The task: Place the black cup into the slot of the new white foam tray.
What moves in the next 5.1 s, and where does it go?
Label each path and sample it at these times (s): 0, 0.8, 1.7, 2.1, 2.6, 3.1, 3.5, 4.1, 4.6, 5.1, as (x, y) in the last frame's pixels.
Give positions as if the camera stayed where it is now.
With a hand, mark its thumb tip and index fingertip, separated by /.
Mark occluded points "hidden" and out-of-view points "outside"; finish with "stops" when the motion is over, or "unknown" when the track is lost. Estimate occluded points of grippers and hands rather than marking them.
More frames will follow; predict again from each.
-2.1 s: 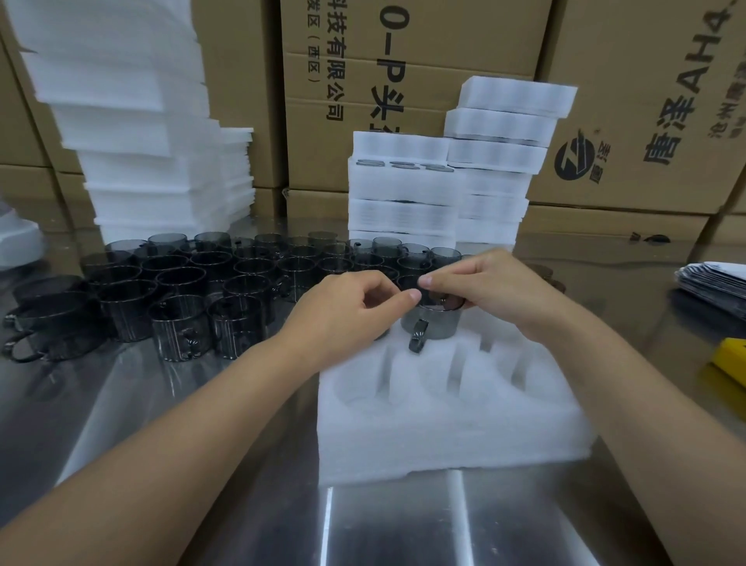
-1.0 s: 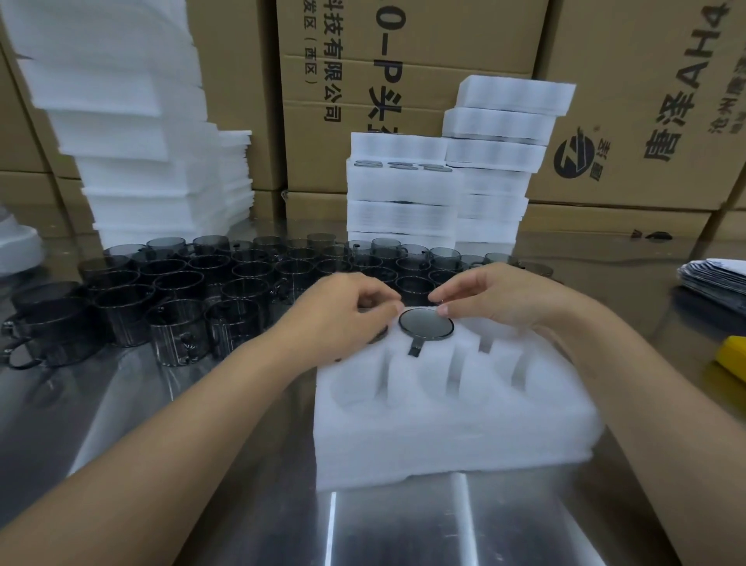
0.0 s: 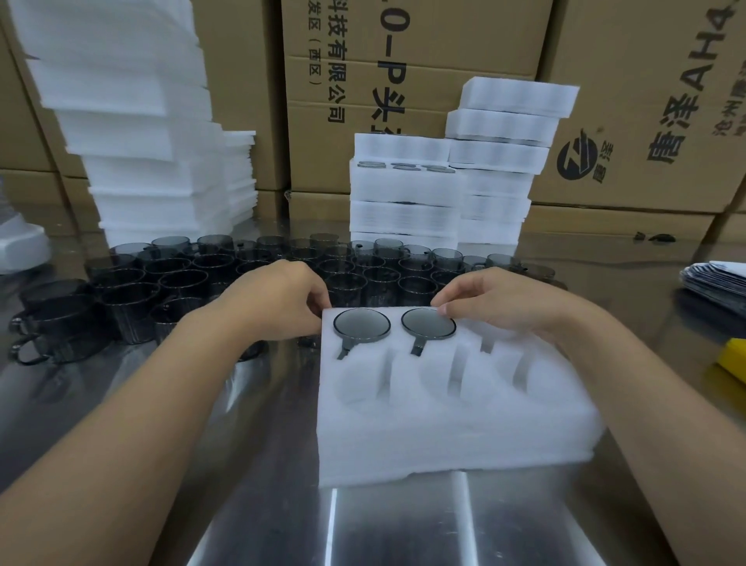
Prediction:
white foam tray: (452, 391) (412, 377) stops
black glass cup: (308, 321) (377, 263) (410, 267) (420, 260) (411, 258) (410, 264) (436, 264) (471, 300) (464, 302) (465, 311)
left hand: (337, 324)/(333, 324) (370, 275)/(379, 266) (403, 298)/(381, 229) (404, 284)/(394, 241) (394, 273)/(393, 254) (405, 293)/(392, 260) (414, 300)/(399, 251) (399, 303)/(411, 296) (394, 303)/(413, 301) (416, 319)/(443, 284)
right hand: (434, 307)/(427, 309) (400, 298)/(408, 309) (420, 264)/(413, 242) (425, 266)/(413, 245) (421, 255)/(414, 238) (419, 260)/(412, 230) (440, 245)/(436, 247) (469, 270)/(485, 279) (465, 277)/(468, 289) (472, 298)/(468, 304)

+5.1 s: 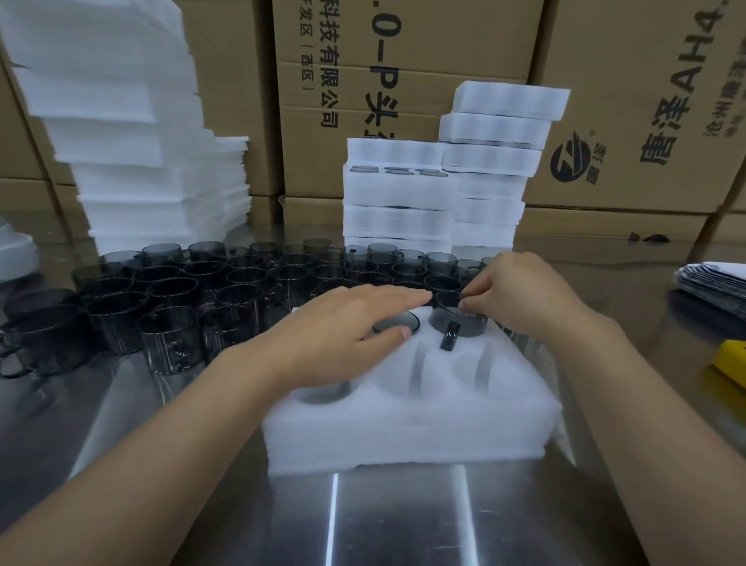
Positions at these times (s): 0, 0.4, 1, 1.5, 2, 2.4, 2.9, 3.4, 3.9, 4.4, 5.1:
black glass cup: hidden hidden hidden hidden (525, 318) (521, 315) (453, 232) (388, 276) (399, 275) (391, 275) (386, 260)
left hand: (407, 326)/(435, 289) (441, 351)/(461, 294) (457, 359)/(462, 310) (445, 364)/(452, 323) (364, 275)/(384, 265) (353, 273)/(373, 273) (362, 258)/(383, 249) (364, 254)/(370, 261) (373, 273)/(366, 254) (355, 285)/(371, 253) (362, 278)/(380, 249)
right hand: (464, 303)/(461, 309) (468, 280)/(475, 309) (463, 300)/(472, 317) (460, 312)/(466, 317) (520, 296)/(494, 293) (493, 319)/(495, 321) (461, 237)/(466, 237) (390, 302)/(392, 292) (406, 303)/(397, 231) (404, 301)/(384, 229) (399, 284)/(385, 238)

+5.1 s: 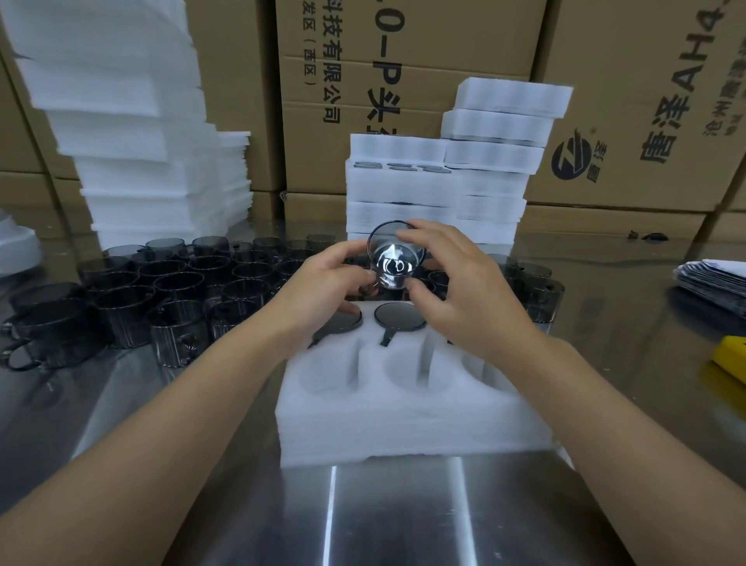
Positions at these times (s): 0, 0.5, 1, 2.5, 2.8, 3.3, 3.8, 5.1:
black glass cup: (395, 254) (388, 261) (380, 272) (331, 365) (333, 370) stops
black glass cup: (235, 323) (235, 323) (235, 323) (235, 323) (235, 323) (235, 323) (237, 333) (387, 275)
left hand: (370, 272)/(389, 244) (360, 236)/(374, 248) (368, 213)/(381, 266) (318, 349)/(313, 352) (313, 356)/(311, 357) (288, 270)/(291, 274) (260, 311)/(266, 300) (389, 280)/(388, 288)
right hand: (408, 279)/(394, 233) (392, 284)/(390, 249) (368, 298)/(379, 214) (331, 397)/(311, 333) (335, 383)/(330, 345) (337, 367)/(329, 346) (357, 294)/(354, 317) (390, 262)/(394, 268)

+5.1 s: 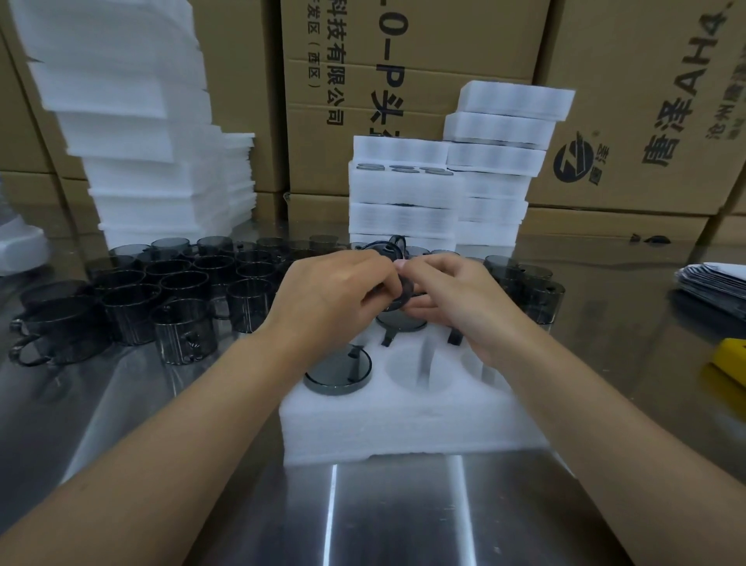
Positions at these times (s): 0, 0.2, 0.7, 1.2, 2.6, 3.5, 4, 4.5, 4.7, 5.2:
black glass cup: (388, 274) (397, 284) (416, 270) (419, 268) (401, 269) (424, 350) (420, 353) (420, 358) stops
left hand: (390, 280)/(390, 288) (421, 297)/(401, 271) (420, 315)/(399, 226) (412, 303)/(393, 217) (401, 289)/(384, 220) (430, 383)/(423, 313) (426, 383)/(418, 323) (433, 392)/(413, 328) (432, 391)/(415, 331) (429, 352)/(430, 313)
right hand: (391, 263)/(395, 268) (403, 260)/(401, 268) (423, 240)/(412, 252) (423, 240)/(406, 255) (420, 239)/(424, 239) (420, 248)/(422, 274) (413, 311)/(425, 319) (425, 344)/(429, 337) (423, 351)/(429, 341) (450, 356)/(415, 327)

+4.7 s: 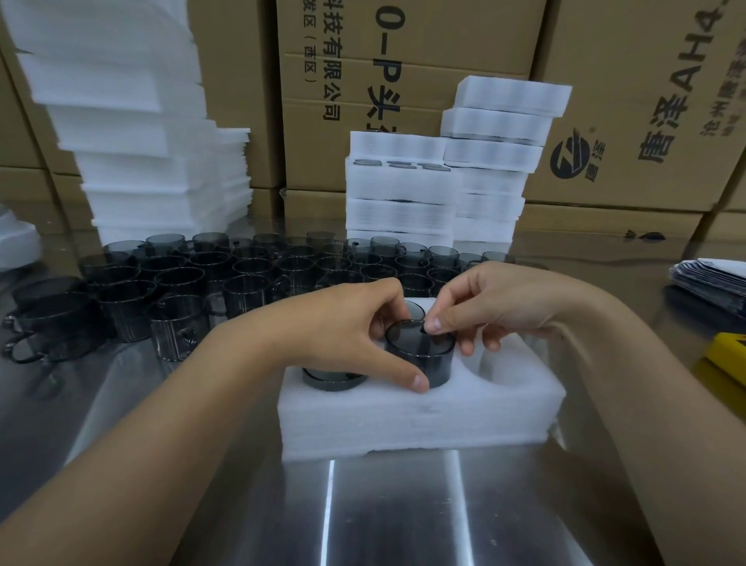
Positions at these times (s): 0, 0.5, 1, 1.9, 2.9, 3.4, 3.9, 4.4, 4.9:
white foam tray: (417, 376) (417, 376) (417, 376) (417, 376) (417, 377) (384, 385) stops
black glass cup: (420, 354) (419, 354) (418, 356) (418, 361) (421, 361) (390, 371) (383, 365) stops
black glass cup: hidden hidden hidden hidden hidden (483, 293) (475, 292) (481, 258) (427, 238)
left hand: (430, 386)/(413, 326) (427, 346)/(428, 309) (415, 366)/(417, 328) (423, 388)/(427, 336) (425, 383)/(394, 376) (397, 399)/(361, 385) (406, 334)/(402, 301) (398, 323)/(407, 299) (392, 273)/(381, 239)
right hand: (421, 346)/(427, 337) (448, 351)/(413, 322) (448, 371)/(415, 335) (452, 377)/(418, 337) (446, 272)/(438, 280) (498, 290)/(476, 261) (450, 303)/(441, 286) (484, 261)/(480, 253) (444, 243)/(441, 239)

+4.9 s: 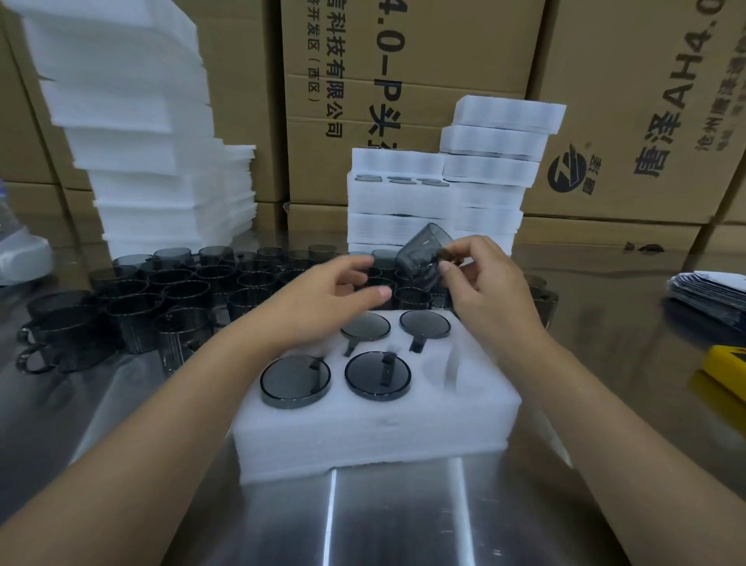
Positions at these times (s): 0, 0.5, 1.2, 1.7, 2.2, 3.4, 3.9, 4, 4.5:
black glass cup: (424, 253) (393, 271) (404, 278) (399, 276) (388, 289) (450, 315) (454, 356) stops
left hand: (389, 287)/(380, 254) (381, 281)/(384, 261) (410, 309)/(395, 241) (373, 273)/(374, 263) (361, 244)/(377, 273) (366, 237)/(398, 273) (389, 258)/(405, 301) (397, 259)/(407, 304) (404, 268)/(411, 312)
right hand: (441, 258)/(438, 255) (391, 300)/(391, 237) (382, 302)/(401, 233) (407, 292)/(406, 235) (412, 303)/(399, 252) (444, 313)/(434, 283) (450, 386)/(437, 328) (456, 394)/(439, 329) (466, 408)/(443, 336)

